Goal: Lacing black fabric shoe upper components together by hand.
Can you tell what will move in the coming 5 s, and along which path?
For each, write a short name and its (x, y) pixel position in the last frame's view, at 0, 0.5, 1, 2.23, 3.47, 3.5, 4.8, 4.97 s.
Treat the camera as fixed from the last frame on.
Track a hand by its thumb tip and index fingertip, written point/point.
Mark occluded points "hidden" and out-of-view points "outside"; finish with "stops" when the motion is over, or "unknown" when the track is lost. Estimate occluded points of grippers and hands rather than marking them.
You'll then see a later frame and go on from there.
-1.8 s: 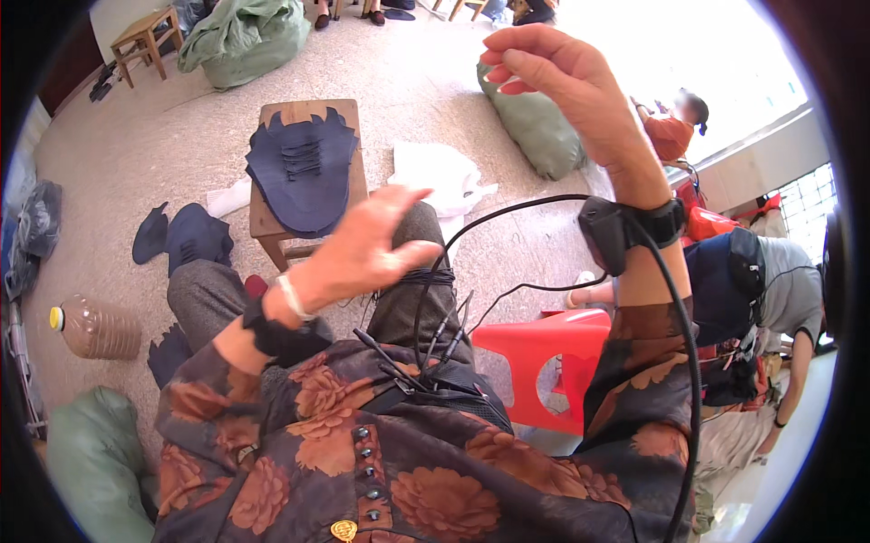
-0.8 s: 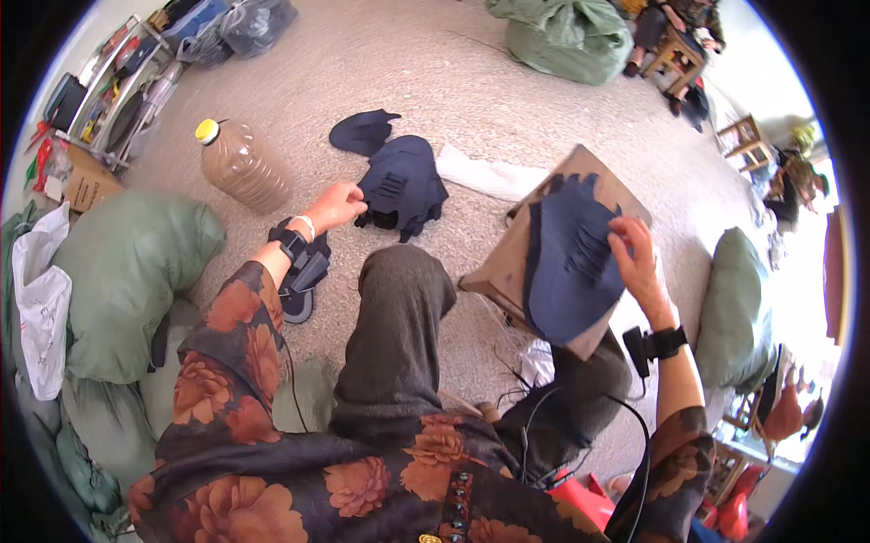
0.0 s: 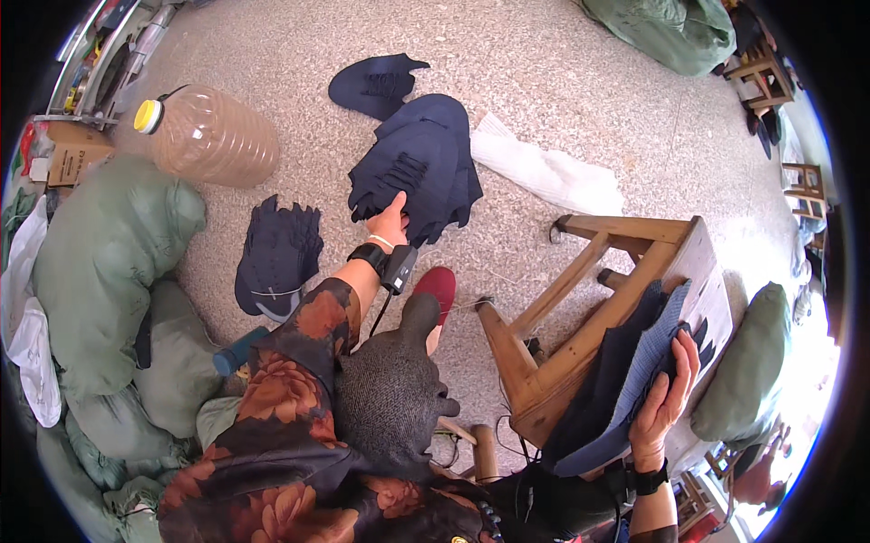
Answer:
bunch of laced dark shoe uppers: (412, 170) (412, 158) (327, 198) (398, 446) (435, 501) (452, 508) (638, 391) (641, 390)
left hand: (403, 194)/(400, 206) (402, 177)/(403, 180) (234, 210)/(268, 198) (293, 379)/(309, 315) (402, 506)/(414, 453) (415, 515)/(432, 463) (615, 365)/(624, 323) (621, 356)/(617, 292)
right hand: (666, 374)/(678, 341) (664, 370)/(674, 339) (680, 394)/(710, 364) (476, 476)/(467, 450) (496, 487)/(505, 452) (512, 490)/(522, 457) (664, 406)/(704, 378) (642, 379)/(680, 349)

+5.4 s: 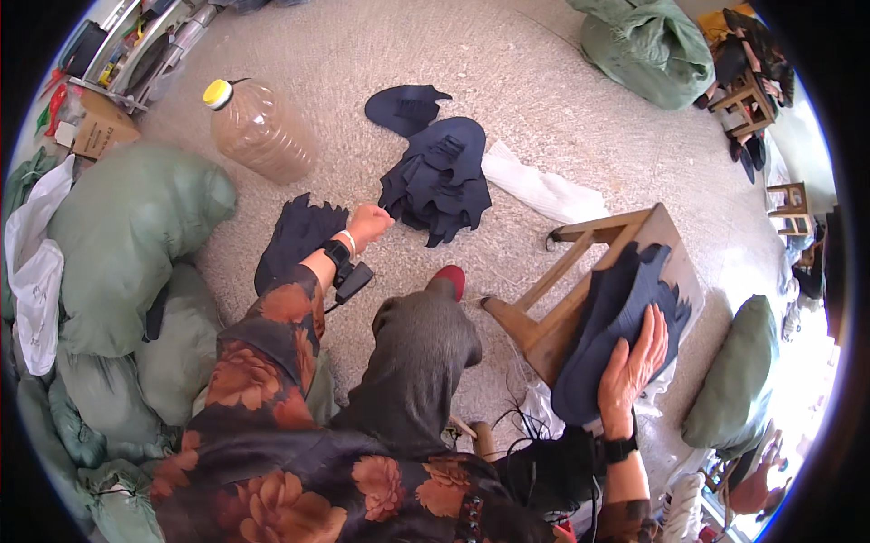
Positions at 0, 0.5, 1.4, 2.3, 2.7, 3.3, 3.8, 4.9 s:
single dark shoe upper: (432, 183) (441, 180) (454, 167) (450, 158) (442, 146) (436, 159) (439, 177) hidden
left hand: (391, 221)/(390, 221) (453, 199)/(449, 174) (430, 169)/(429, 166) (429, 186)/(434, 175) (398, 133)/(406, 138) (420, 182)/(426, 187) (430, 171)/(421, 149) (413, 179)/(417, 177)
right hand: (623, 339)/(653, 308) (628, 359)/(661, 330) stops

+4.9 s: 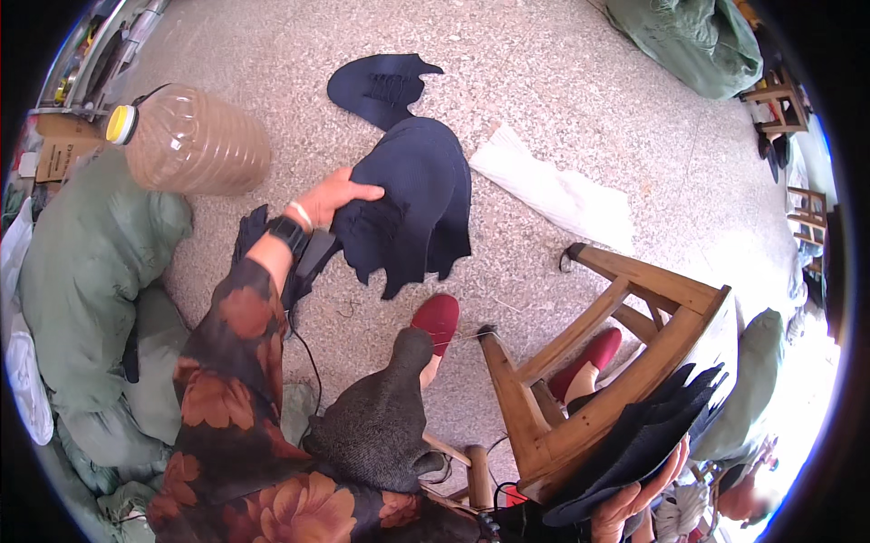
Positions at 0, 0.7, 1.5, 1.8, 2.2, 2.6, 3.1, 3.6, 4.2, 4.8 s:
bunch of laced dark shoe uppers: (405, 206) (417, 206) (425, 536) outside outside outside outside outside outside outside
left hand: (382, 192)/(389, 183) (386, 193)/(370, 168) (262, 443)/(304, 361) (370, 520)/(389, 487) (372, 511)/(360, 453) (384, 530)/(369, 516) (413, 528)/(400, 525) (396, 539)/(375, 528) (396, 539)/(379, 531) outside/(399, 527)
right hand: (636, 486)/(682, 444) (632, 488)/(680, 444) outside/(673, 501) (468, 540)/(480, 483) (474, 531)/(453, 506) outside/(457, 521) (466, 535)/(464, 502) (490, 527)/(481, 492) outside (462, 536)/(479, 531)

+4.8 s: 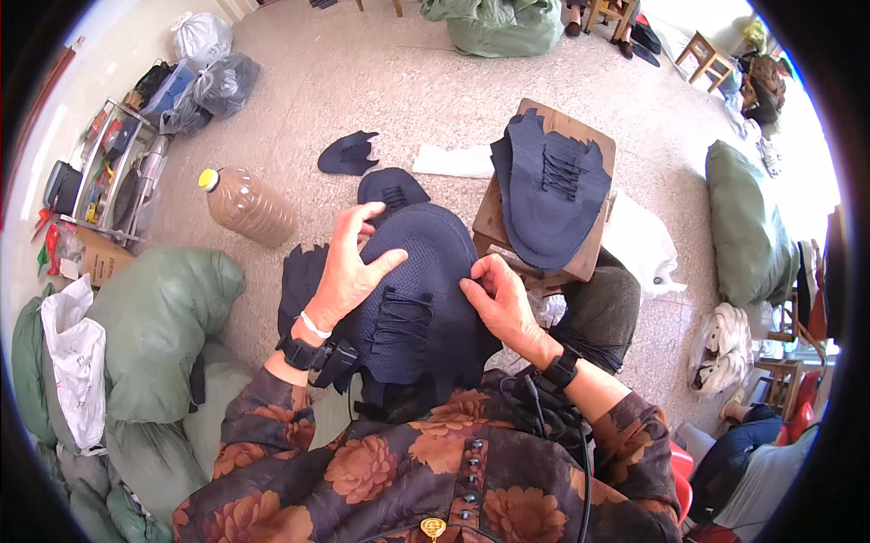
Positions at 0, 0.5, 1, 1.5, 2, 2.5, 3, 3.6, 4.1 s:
bunch of laced dark shoe uppers: (412, 301) (411, 312) (489, 267) (504, 280) (543, 219) (549, 167) (504, 172) (559, 178) (552, 176)
left hand: (405, 253)/(389, 221) (385, 307)/(391, 272) (468, 254)/(478, 221) (502, 258)/(508, 239) (411, 155)/(435, 166) (523, 207)/(537, 197) (441, 167)/(457, 141) (519, 157)/(516, 144) (521, 173)/(523, 157)
right hand: (462, 283)/(474, 278) (446, 298)/(445, 278) (546, 260)/(532, 240) (552, 290)/(537, 276) (596, 237)/(581, 226) (569, 235)/(549, 217) (586, 216)/(558, 200) (590, 210)/(589, 193) (586, 163)/(590, 135)

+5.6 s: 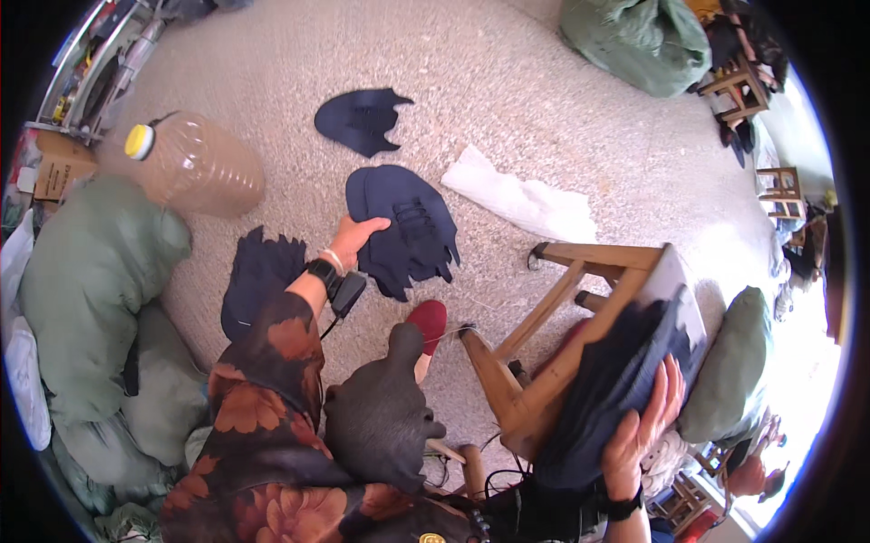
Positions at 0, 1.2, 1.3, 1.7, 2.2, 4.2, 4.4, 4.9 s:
bunch of laced dark shoe uppers: (401, 228) (377, 501) (384, 506) (386, 493) (370, 536) (648, 373) (655, 381) (641, 384)
left hand: (388, 221)/(385, 217) (307, 496)/(307, 401) (329, 506)/(322, 412) (351, 476)/(324, 376) (354, 525)/(390, 488) (658, 377)/(650, 341) (657, 379)/(654, 340) (570, 312)/(560, 292)
right hand: (633, 409)/(664, 363) (447, 521)/(459, 472) (449, 521)/(457, 476) (441, 480)/(455, 451) (380, 538)/(377, 539) (666, 406)/(666, 384) (728, 427)/(751, 409) (664, 381)/(692, 341)

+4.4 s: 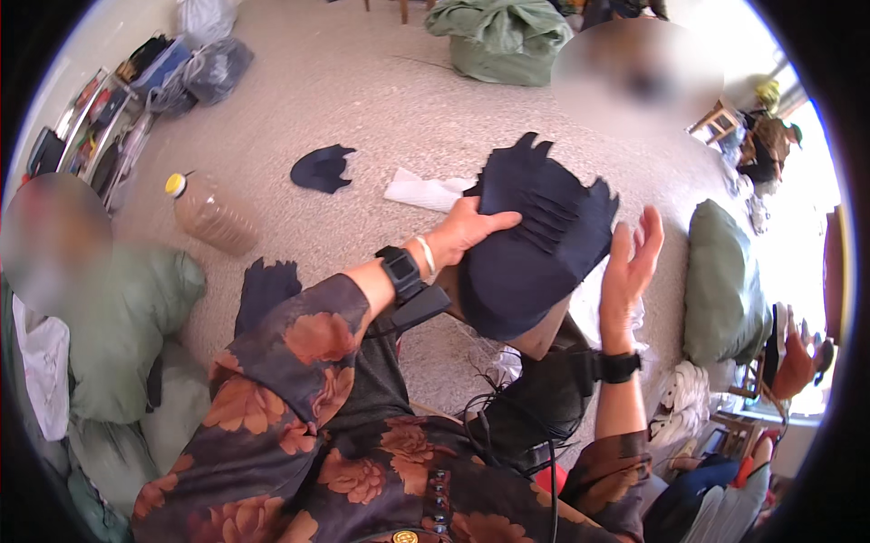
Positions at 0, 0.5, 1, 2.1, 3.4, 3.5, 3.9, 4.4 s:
dark shoe upper with grey toe lining: (321, 168) (321, 168) (321, 168) (332, 168) (536, 225) (545, 231) (532, 239) (532, 233)
left hand: (518, 215)/(515, 202) (441, 204)/(439, 203) (311, 243)/(310, 231) (324, 188)/(321, 173) (502, 168)/(486, 146) (518, 158)/(486, 118) (525, 186)/(513, 171) (520, 199)/(496, 197)
right hand: (620, 224)/(643, 207) (534, 221)/(538, 185) (527, 227)/(551, 198) (539, 229)/(561, 200) (606, 250)/(612, 242) (610, 248)/(611, 243) (580, 244)/(578, 237) (573, 253)/(573, 258)

